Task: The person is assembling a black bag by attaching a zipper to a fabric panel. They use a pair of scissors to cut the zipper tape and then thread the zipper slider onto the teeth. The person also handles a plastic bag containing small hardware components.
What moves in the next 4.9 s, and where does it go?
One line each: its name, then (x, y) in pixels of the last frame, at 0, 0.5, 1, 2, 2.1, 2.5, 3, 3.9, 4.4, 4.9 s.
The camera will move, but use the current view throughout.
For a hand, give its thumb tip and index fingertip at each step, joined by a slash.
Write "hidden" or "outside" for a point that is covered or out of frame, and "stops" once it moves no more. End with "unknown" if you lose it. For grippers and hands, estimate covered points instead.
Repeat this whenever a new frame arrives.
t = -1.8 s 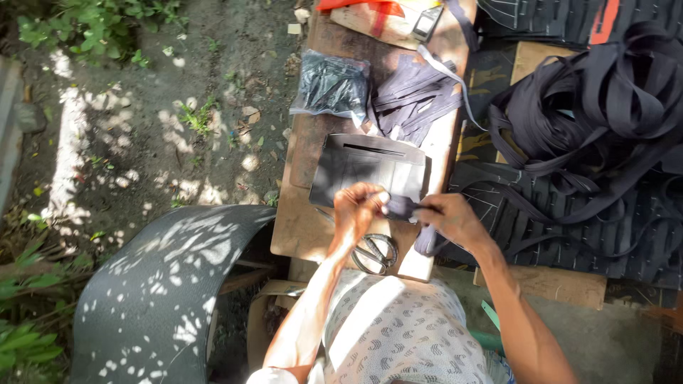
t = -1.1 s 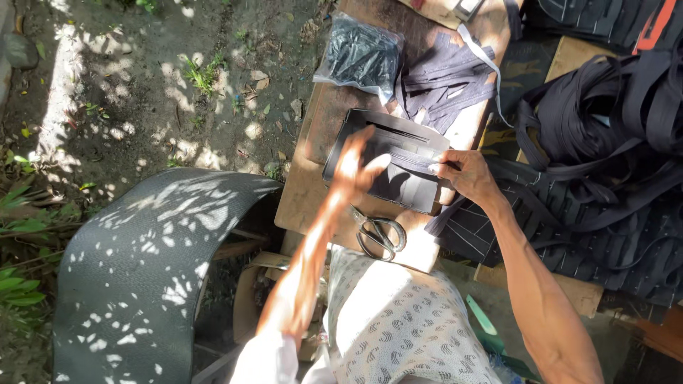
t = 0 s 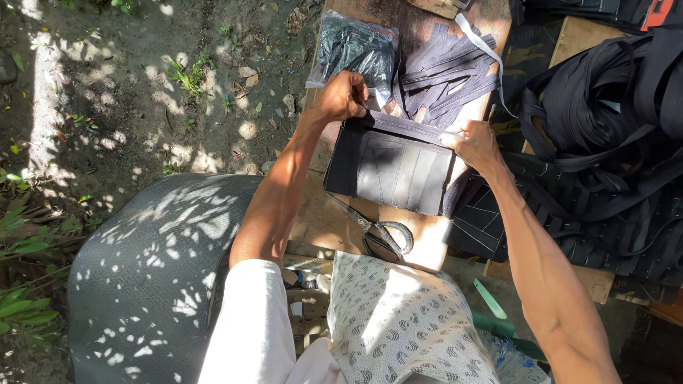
dark purple zipper tape strip: (406, 127) (408, 127) (407, 127) (406, 125) (405, 128) (408, 130) (415, 132) (418, 136) (416, 135) (405, 141)
black-handled scissors: (379, 233) (379, 233) (379, 233) (375, 227) (369, 232) (329, 254) (414, 219) (419, 213) (419, 217) (403, 197)
left hand: (364, 115)/(362, 102) (363, 112)/(362, 100) (364, 113)/(361, 102) (398, 239)/(383, 254) (377, 241)/(366, 251) (350, 279)/(343, 273) (423, 259)/(424, 233) (431, 245)/(432, 224) (428, 242)/(419, 239) (386, 213)/(388, 194)
right hand: (447, 139)/(457, 145) (446, 138)/(457, 143) (448, 138)/(453, 140) (446, 140)/(447, 139) (443, 140)/(447, 141) (448, 144)/(453, 147) (453, 151)/(455, 148) (455, 156)/(455, 152) (459, 160)/(460, 154) (470, 140)/(470, 131)

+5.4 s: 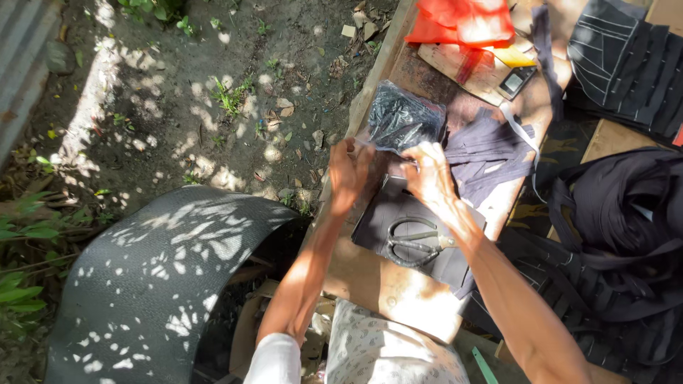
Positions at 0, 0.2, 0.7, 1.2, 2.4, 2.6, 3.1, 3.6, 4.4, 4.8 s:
left hand: (369, 151)/(360, 147) (373, 134)/(373, 136) (395, 126)/(399, 122) (389, 139)/(392, 135) (394, 152)/(391, 151) (397, 154)/(395, 152) (400, 143)/(399, 130) (402, 131)/(400, 126) (404, 143)/(401, 136) (414, 153)/(416, 143)
right hand: (407, 166)/(407, 154) (391, 157)/(395, 136) (449, 94)/(439, 100) (389, 148)/(396, 129) (404, 149)/(397, 133) (400, 149)/(396, 138) (418, 138)/(417, 136) (414, 140)/(415, 135) (423, 140)/(428, 131) (419, 138)/(421, 133)

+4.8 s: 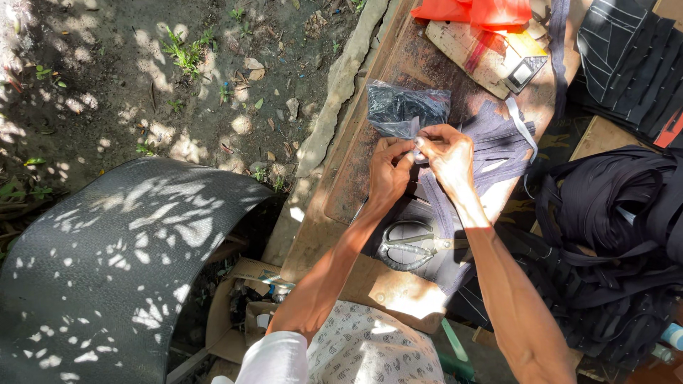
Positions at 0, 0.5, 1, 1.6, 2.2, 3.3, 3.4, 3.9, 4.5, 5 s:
clear plastic bag of zipper sliders: (408, 110) (408, 108) (411, 106) (408, 109) (407, 114) (408, 113) (408, 113) (404, 110) (402, 124) (396, 127)
left hand: (413, 157)/(415, 145) (401, 162)/(418, 157) (404, 139)/(408, 113) (411, 130)/(405, 116) (407, 148)/(409, 159) (411, 161)/(409, 153) (412, 162)/(410, 153) (401, 153)/(394, 155) (380, 158)/(376, 160) (388, 157)/(376, 149)
right hand: (420, 142)/(422, 136) (420, 144)/(423, 133) (423, 138)/(425, 138) (422, 143)/(436, 126) (423, 160)/(433, 140) (416, 156)/(419, 155) (415, 155)/(418, 155) (418, 150)/(427, 151) (438, 121)/(458, 108) (413, 122)/(416, 113)

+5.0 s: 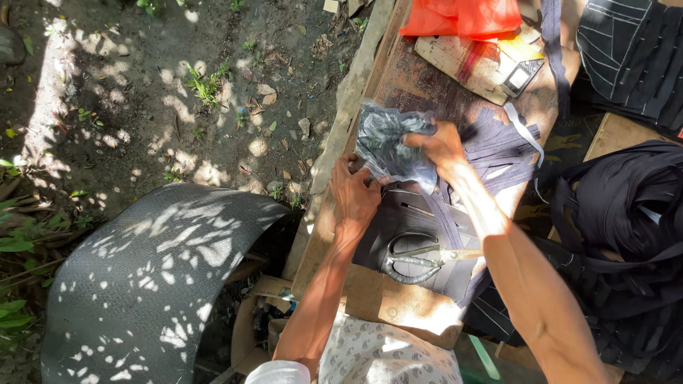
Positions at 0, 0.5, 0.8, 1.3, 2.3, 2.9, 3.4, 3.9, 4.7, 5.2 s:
dark purple zipper tape strip: (442, 218) (442, 218) (442, 218) (442, 218) (442, 218) (442, 218) (442, 218) (445, 210) (456, 251) (459, 270)
clear plastic bag of zipper sliders: (396, 144) (443, 112) (438, 119) (439, 98) (438, 96) (433, 101) stops
left hand: (384, 179)/(372, 171) (397, 164)/(392, 159) (396, 119)/(385, 109) (431, 140)/(421, 90) (421, 135)/(410, 89) (406, 128)/(409, 85) (360, 182)/(360, 169) (433, 258)/(428, 244) (448, 239)/(439, 212) (463, 268)/(456, 240)
right hand: (408, 141)/(412, 131) (462, 111)/(459, 83) (452, 114)/(454, 91) (445, 100)/(447, 78) (445, 92)/(446, 65) (443, 109)/(451, 78) (501, 220)/(501, 219) (458, 238)/(462, 232) (460, 249)/(471, 244) (479, 265)/(477, 265)

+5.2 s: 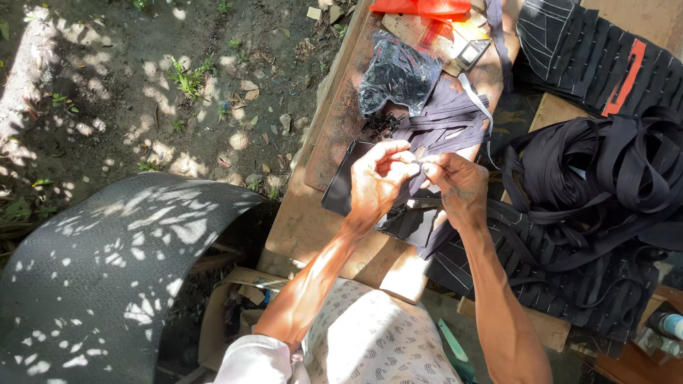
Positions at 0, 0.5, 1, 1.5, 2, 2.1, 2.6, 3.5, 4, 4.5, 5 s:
dark purple zipper tape strip: (414, 186) (400, 205) (394, 187) (378, 187) (393, 189) (399, 192) (412, 208) (406, 211) (416, 189) (422, 203) (425, 200)
small black zipper slider: hidden hidden hidden hidden (433, 122) (433, 129) (436, 172) (438, 178) (435, 165) (439, 175) (435, 188)
left hand: (414, 168)/(408, 146) (405, 167)/(400, 151) (387, 172)/(388, 169) (381, 169)/(377, 158) (388, 157)/(392, 153) (398, 159)/(402, 156) (426, 178)/(427, 184) (427, 181)/(426, 188) (421, 164)/(425, 165) (417, 176)/(420, 181) (421, 191)/(419, 195)
right hand: (427, 166)/(426, 167) (429, 167)/(420, 163) (416, 155)/(410, 151) (404, 115)/(396, 111) (434, 115)/(433, 101) (441, 135)/(439, 123) (445, 170)/(441, 164) (438, 182)/(437, 169) (442, 173)/(443, 157) (446, 188)/(443, 157) (441, 205)/(440, 168)

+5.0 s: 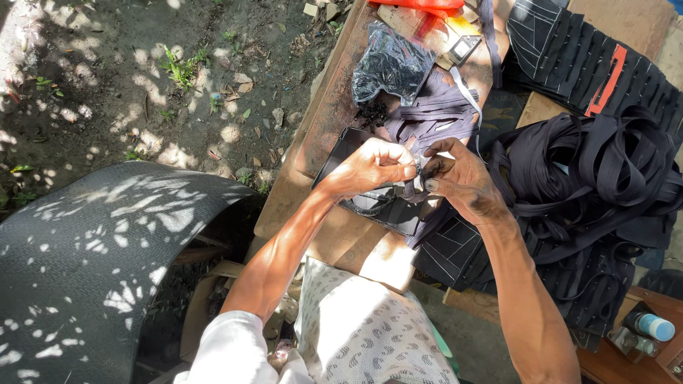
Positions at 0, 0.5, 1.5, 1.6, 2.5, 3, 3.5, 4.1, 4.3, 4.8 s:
dark purple zipper tape strip: (415, 185) (415, 191) (413, 185) (413, 185) (408, 187) (406, 192) (437, 208) stops
small black zipper slider: (426, 171) (424, 169) (422, 163) (422, 163) (421, 152) (420, 160) (456, 179) stops
left hand: (413, 174)/(410, 178) (414, 178)/(411, 181) (418, 168)/(418, 168) (418, 167)/(418, 168) (408, 160)/(412, 161) (408, 164)/(412, 167) (444, 179)/(446, 181) stops
right hand: (431, 186)/(431, 152) (427, 185)/(423, 164) (429, 175)/(431, 153) (429, 174)/(429, 158) (426, 162)/(428, 143) (428, 168)/(429, 147) (460, 188)/(464, 170) (462, 190)/(467, 175) stops

